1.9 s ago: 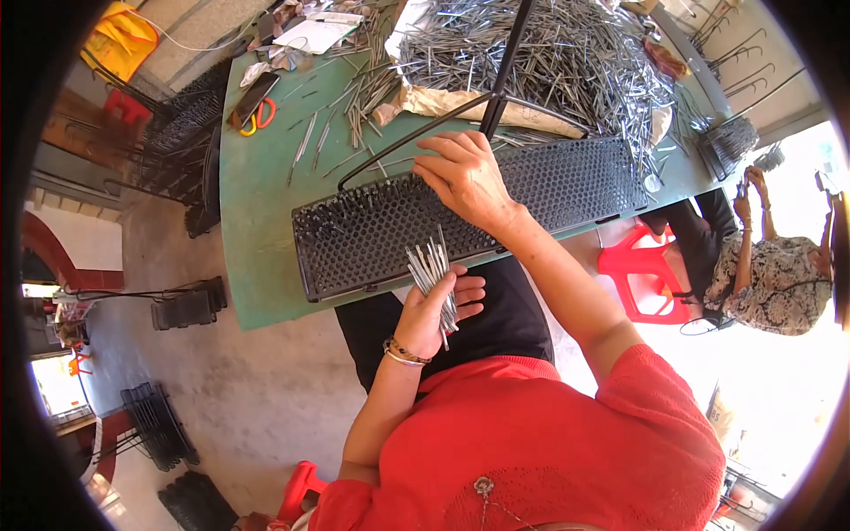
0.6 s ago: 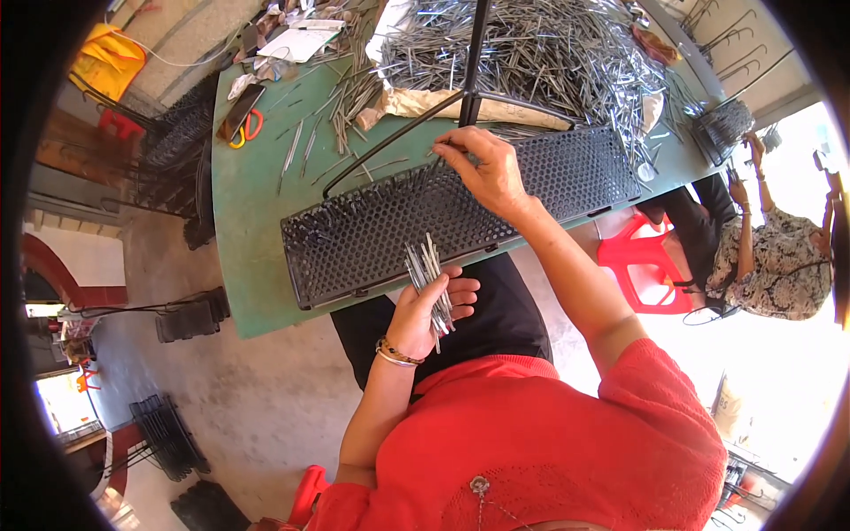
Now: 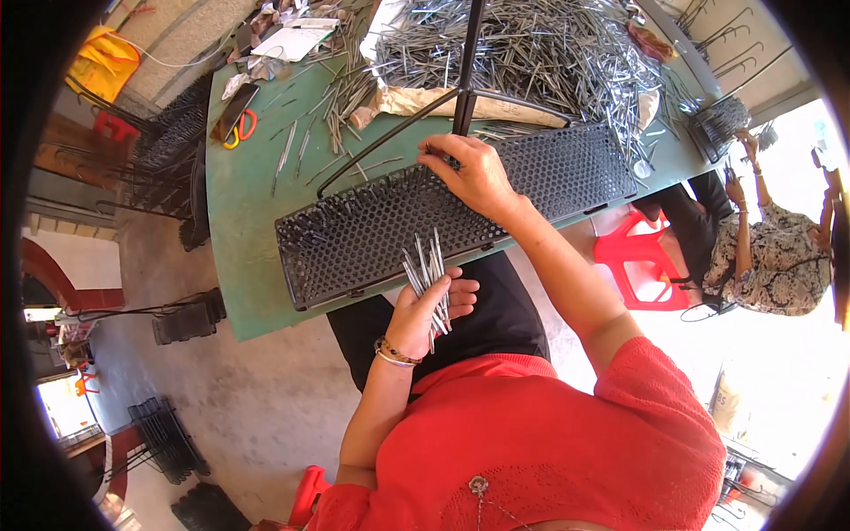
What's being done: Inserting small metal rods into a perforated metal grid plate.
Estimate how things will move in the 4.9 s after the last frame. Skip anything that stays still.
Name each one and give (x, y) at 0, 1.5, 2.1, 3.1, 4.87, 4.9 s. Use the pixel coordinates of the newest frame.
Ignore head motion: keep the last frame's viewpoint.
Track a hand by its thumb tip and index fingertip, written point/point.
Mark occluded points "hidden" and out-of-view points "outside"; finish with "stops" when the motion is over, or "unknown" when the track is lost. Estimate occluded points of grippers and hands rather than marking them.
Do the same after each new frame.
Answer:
left hand: (444, 276)/(458, 273) (446, 263)/(462, 256) (448, 271)/(463, 265) (447, 273)/(460, 267) stops
right hand: (428, 160)/(430, 145) (450, 211)/(452, 214) (432, 149)/(441, 137) (427, 169)/(422, 155) (418, 175)/(416, 160) (417, 175)/(415, 160)

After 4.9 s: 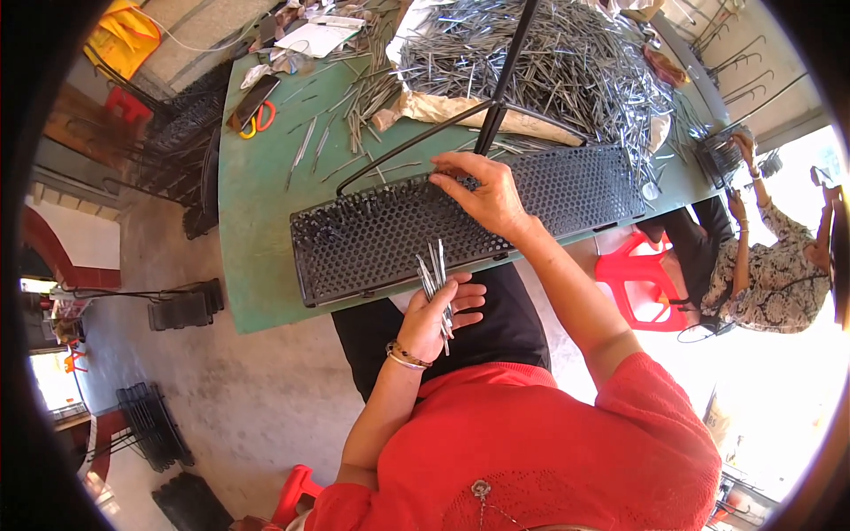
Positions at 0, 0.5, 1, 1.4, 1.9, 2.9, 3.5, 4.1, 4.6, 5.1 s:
small bundle of thin metal rods: (437, 287) (436, 287) (420, 290) (416, 295) (415, 295) (413, 295) (416, 296) (416, 296) (401, 295) (400, 309)
left hand: (452, 282)/(467, 278) (450, 281)/(467, 275) (429, 280)/(453, 271) (429, 285)/(451, 279) unknown
right hand: (439, 181)/(438, 167) (444, 182)/(441, 171) (427, 248)/(434, 255) (400, 177)/(403, 171) (393, 194)/(394, 184) (394, 199)/(387, 177) (390, 198)/(388, 185) (393, 201)/(391, 191) (400, 229)/(402, 213) (396, 216)/(394, 214)

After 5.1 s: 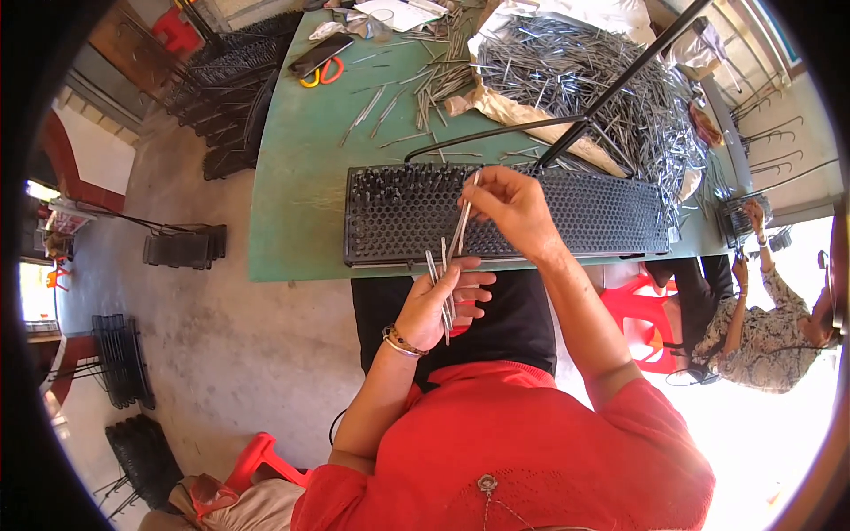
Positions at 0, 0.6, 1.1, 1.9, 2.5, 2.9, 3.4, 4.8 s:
small bundle of thin metal rods: (442, 287) (440, 294) (441, 291) (445, 287) (454, 296) (448, 303) (454, 304) (455, 296)
left hand: (454, 265)/(477, 264) (451, 282)/(471, 269) (454, 279)/(472, 273) (454, 267)/(476, 265) (470, 277)/(487, 289) (462, 273)/(480, 273) (458, 286)/(481, 275) (468, 274)/(487, 271)
right hand: (467, 194)/(463, 193) (427, 175)/(434, 161) (429, 179)/(435, 161) (419, 188)/(413, 177) (451, 257)/(449, 254) (472, 177)/(463, 177) (455, 161)/(458, 149) (458, 253)/(457, 258)

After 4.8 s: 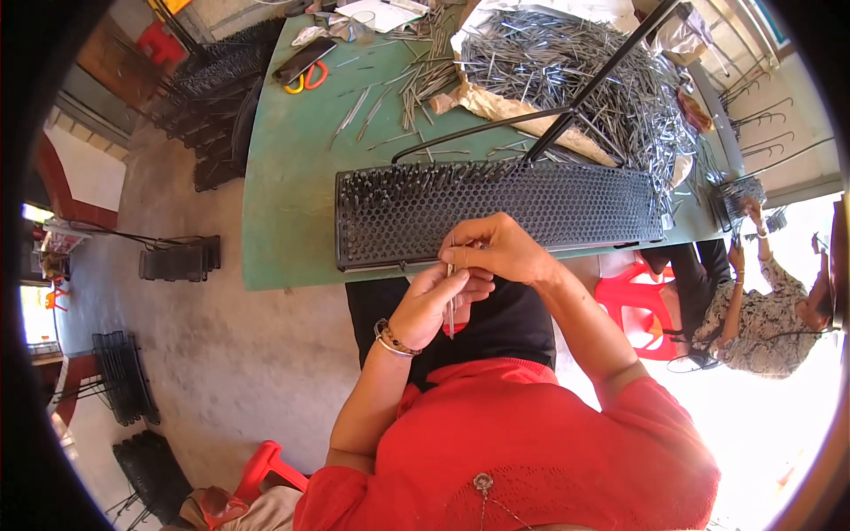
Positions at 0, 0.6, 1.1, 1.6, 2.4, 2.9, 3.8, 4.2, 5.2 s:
left hand: (462, 272)/(480, 268) (463, 284)/(475, 271) (459, 289)/(469, 275) (421, 283)/(432, 267) (481, 71)/(481, 40) (489, 65)/(491, 40) (515, 59)/(501, 47) (515, 70)/(497, 52) (522, 68)/(514, 58)
right hand: (450, 252)/(450, 256) (464, 158)/(470, 153) (449, 178)/(451, 167) (479, 181)/(477, 164) (644, 245)/(645, 236) (643, 246)/(642, 239) (636, 248)/(638, 241) (634, 248)/(637, 242) (634, 242)/(638, 235)

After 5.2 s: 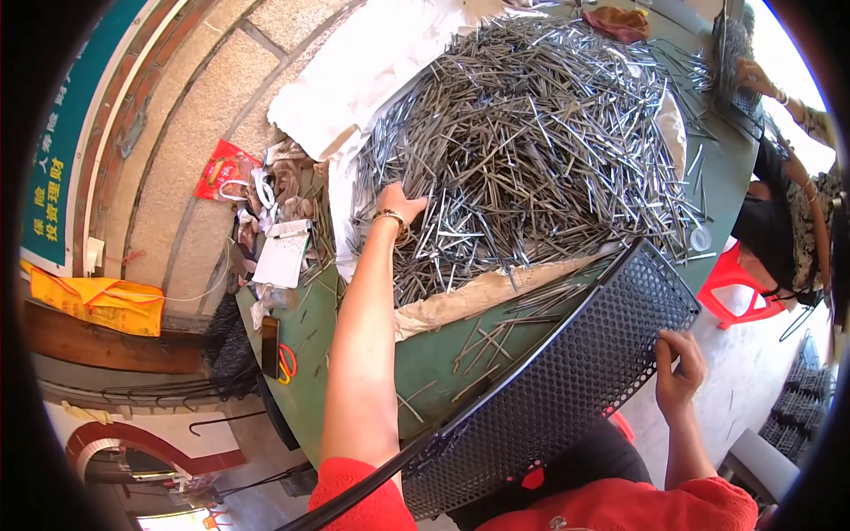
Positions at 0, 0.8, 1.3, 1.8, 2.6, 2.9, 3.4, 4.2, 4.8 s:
large bundle of thin metal rods: (402, 182) (359, 178) (372, 197) (383, 184) (301, 188) (231, 306) (302, 526) (310, 490) (438, 529)
left hand: (425, 202)/(411, 194) (380, 175)/(366, 176) (384, 182)/(378, 192) (406, 187)/(395, 183) (312, 161)/(315, 166) (210, 275)/(218, 274) (291, 523)/(299, 513) (297, 480)/(304, 476) (457, 530)/(457, 522)
right hand: (661, 342)/(662, 334) (659, 340)/(661, 332) (659, 341)/(660, 333) (659, 340)/(659, 332) (663, 352)/(668, 343) (553, 485)/(545, 467) outside/(343, 480) (322, 475)/(327, 456) (428, 463)/(431, 450)

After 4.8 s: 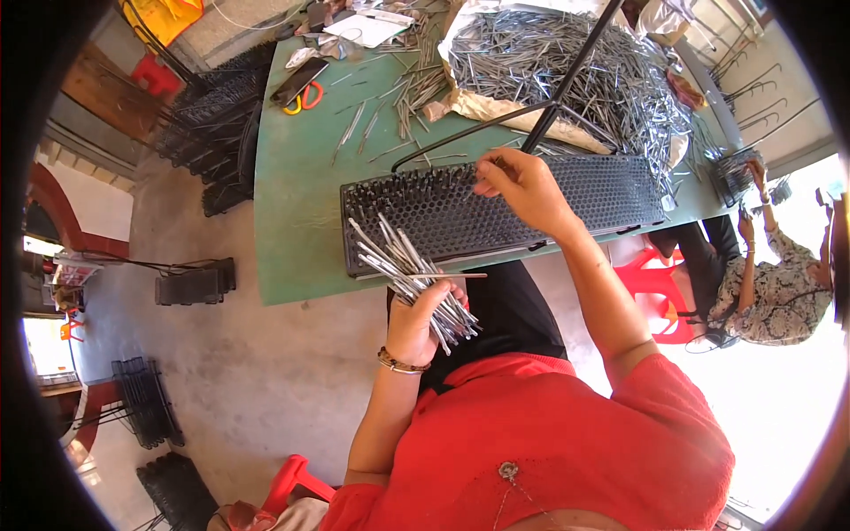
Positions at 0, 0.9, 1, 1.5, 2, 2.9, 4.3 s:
large bundle of thin metal rods: (416, 281) (404, 272) (405, 270) (414, 265) (446, 283) (462, 292) (423, 301)
left hand: (444, 284)/(444, 277) (416, 261)/(416, 253) (414, 257)/(415, 251) (446, 266)/(443, 260) (465, 284)/(466, 268) (485, 307)/(487, 286) (444, 306)/(439, 284)
right hand: (481, 171)/(480, 169) (481, 292)/(460, 258) (470, 314)/(452, 283) (520, 256)/(522, 213) (476, 177)/(481, 135) (463, 197)/(453, 186) (407, 191)/(405, 179)

